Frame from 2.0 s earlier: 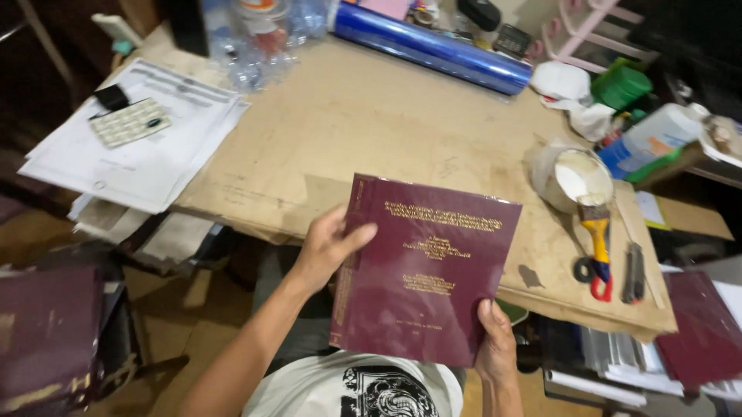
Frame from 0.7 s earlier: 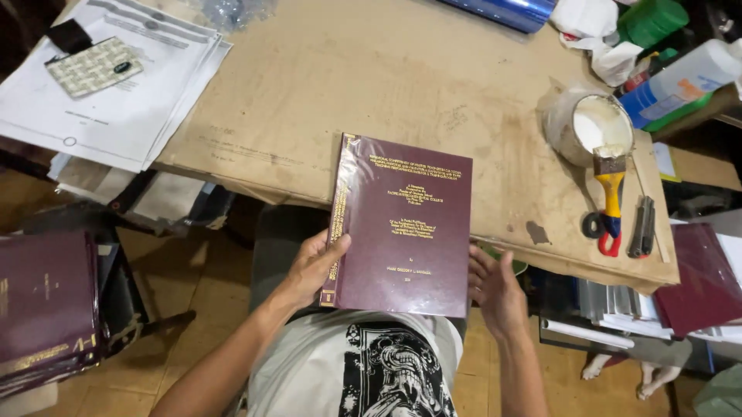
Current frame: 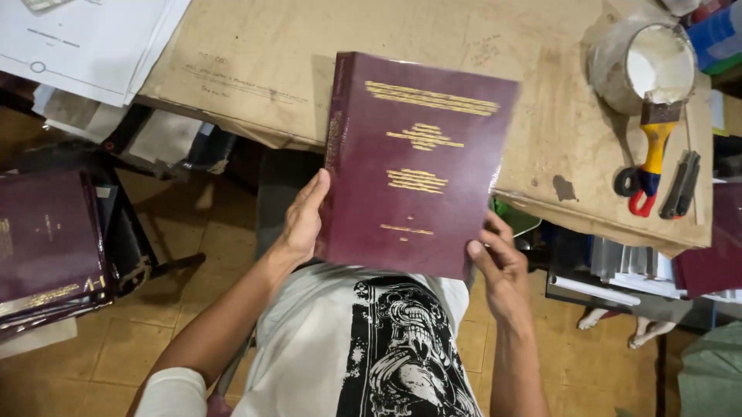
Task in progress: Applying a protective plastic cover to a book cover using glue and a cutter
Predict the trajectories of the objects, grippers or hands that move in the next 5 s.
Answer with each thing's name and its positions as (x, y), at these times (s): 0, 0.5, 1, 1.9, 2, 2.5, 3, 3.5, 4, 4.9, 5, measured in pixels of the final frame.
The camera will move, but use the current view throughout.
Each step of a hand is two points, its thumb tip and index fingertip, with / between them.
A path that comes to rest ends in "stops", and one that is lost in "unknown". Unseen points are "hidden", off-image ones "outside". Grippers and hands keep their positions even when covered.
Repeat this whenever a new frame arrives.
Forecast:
maroon hardbound book cover with gold lettering: (417, 164) (404, 166) (423, 171) (411, 172) (410, 174) (414, 175) (422, 170) (418, 175) (456, 147) (441, 171) (434, 176)
left hand: (320, 179)/(333, 172) (336, 174)/(349, 157) (344, 180)/(353, 167) (354, 105)/(353, 127) (356, 107)/(354, 126) (349, 109)/(351, 123) (355, 53)/(357, 88) (355, 57)/(366, 80) (366, 167)/(366, 163) (340, 188)/(355, 177) (339, 183)/(357, 176)
right hand: (469, 243)/(464, 227) (452, 239)/(459, 207) (465, 210)/(462, 201) (472, 198)/(465, 190) (473, 197)/(465, 188) (478, 198)/(467, 191) (479, 219)/(469, 203) (471, 225)/(461, 206) (509, 200)/(496, 196) (494, 222)/(485, 198) (491, 225)/(484, 197)

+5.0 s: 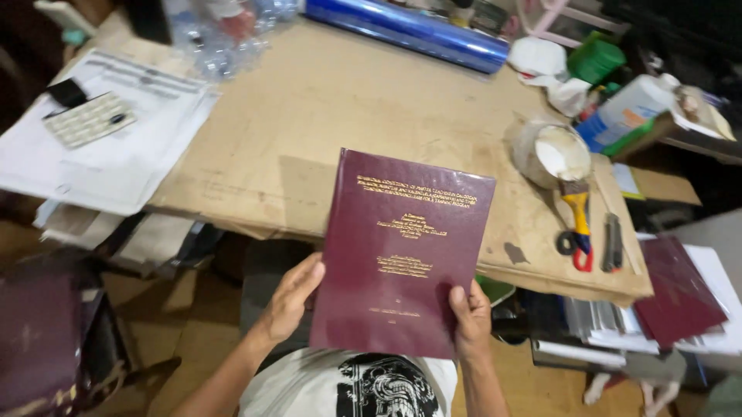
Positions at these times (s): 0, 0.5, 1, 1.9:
maroon hardbound book cover with gold lettering: (402, 253) (377, 261) (360, 278) outside
left hand: (320, 266)/(336, 259) (305, 277)/(306, 242) (274, 197)/(279, 188) outside/(2, 383)
right hand: (458, 291)/(449, 268) (430, 294)/(427, 273) (418, 300)/(414, 278) (419, 263)/(402, 241)

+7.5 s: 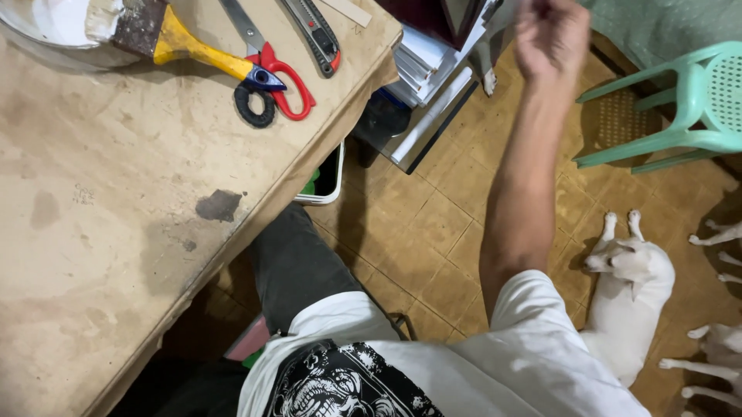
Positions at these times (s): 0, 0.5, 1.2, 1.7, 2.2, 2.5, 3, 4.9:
maroon book cover with loose plastic film: hidden outside (238, 100) (85, 215) (93, 295) (115, 316) (13, 413) outside
right hand: outside (726, 29)/outside (413, 219)/(403, 175) (259, 258)/(250, 239) (236, 312)/(213, 270) (235, 312)/(226, 298) (146, 388)/(133, 342) unknown

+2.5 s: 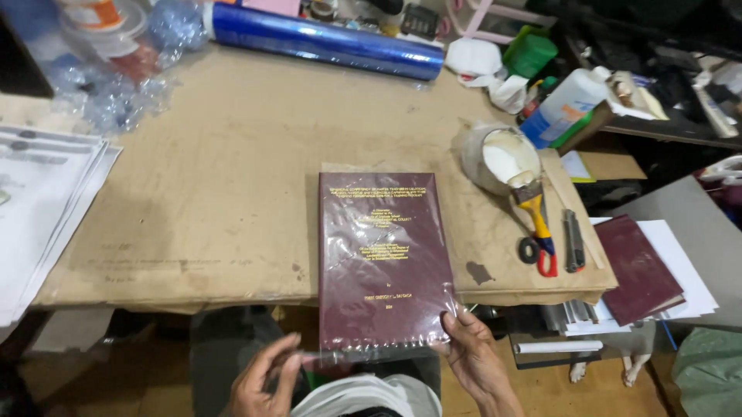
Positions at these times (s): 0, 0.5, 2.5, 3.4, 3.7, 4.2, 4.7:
maroon book cover with loose plastic film: (385, 262) (383, 258) (320, 269) (324, 272) (321, 272) (320, 257) (318, 255)
left hand: (299, 357)/(297, 339) (352, 381)/(331, 322) (160, 374)/(145, 348) (146, 390)/(151, 367) unknown
right hand: (446, 322)/(447, 310) (446, 307)/(437, 282) unknown

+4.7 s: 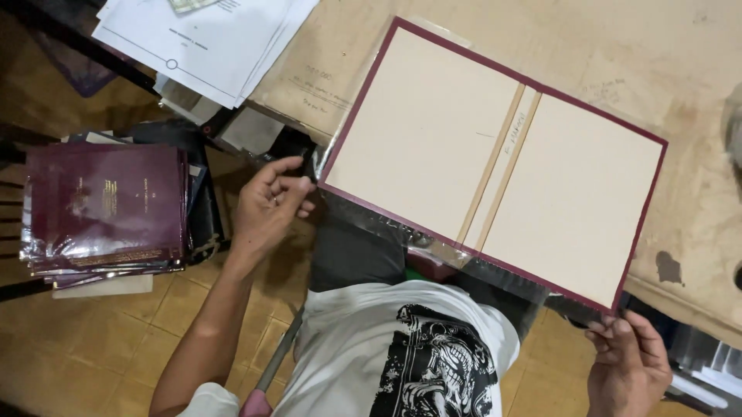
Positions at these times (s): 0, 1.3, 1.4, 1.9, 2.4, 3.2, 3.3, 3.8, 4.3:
maroon book cover with loose plastic film: (501, 168) (492, 173) (490, 173) (493, 173) (492, 166) (491, 172) (490, 173) (493, 174) (480, 199)
left hand: (307, 180)/(302, 160) (326, 147)/(343, 124) (320, 151)/(337, 125) (313, 139)/(326, 123) (310, 134)/(321, 122) (318, 140)/(329, 120) (318, 140)/(329, 121) (324, 143)/(337, 123) (331, 143)/(340, 120)
right hand: (622, 320)/(627, 313) (626, 280)/(633, 266) (624, 278)/(628, 260) (628, 279)/(629, 256) (657, 303)/(647, 284) (621, 292)/(620, 269) (620, 292)/(619, 270) (625, 292)/(620, 274) (619, 307)/(616, 291)

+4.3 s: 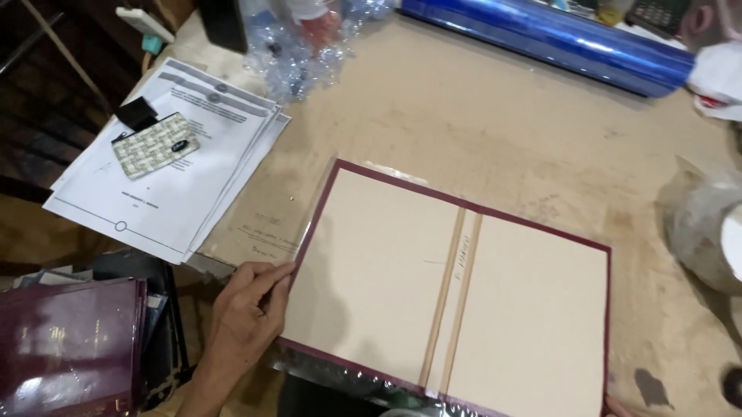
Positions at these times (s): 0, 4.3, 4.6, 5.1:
maroon book cover with loose plastic film: (452, 301) (461, 250) (477, 248) (468, 228)
grey and black utility cutter: hidden outside (710, 328) (628, 266)
left hand: (285, 285)/(293, 261) (291, 290)/(284, 279) (315, 252)/(290, 204) (327, 192)/(310, 168)
right hand: (623, 397)/(615, 376) (738, 393)/outside (673, 339)/(672, 321) (618, 285)/(620, 270)

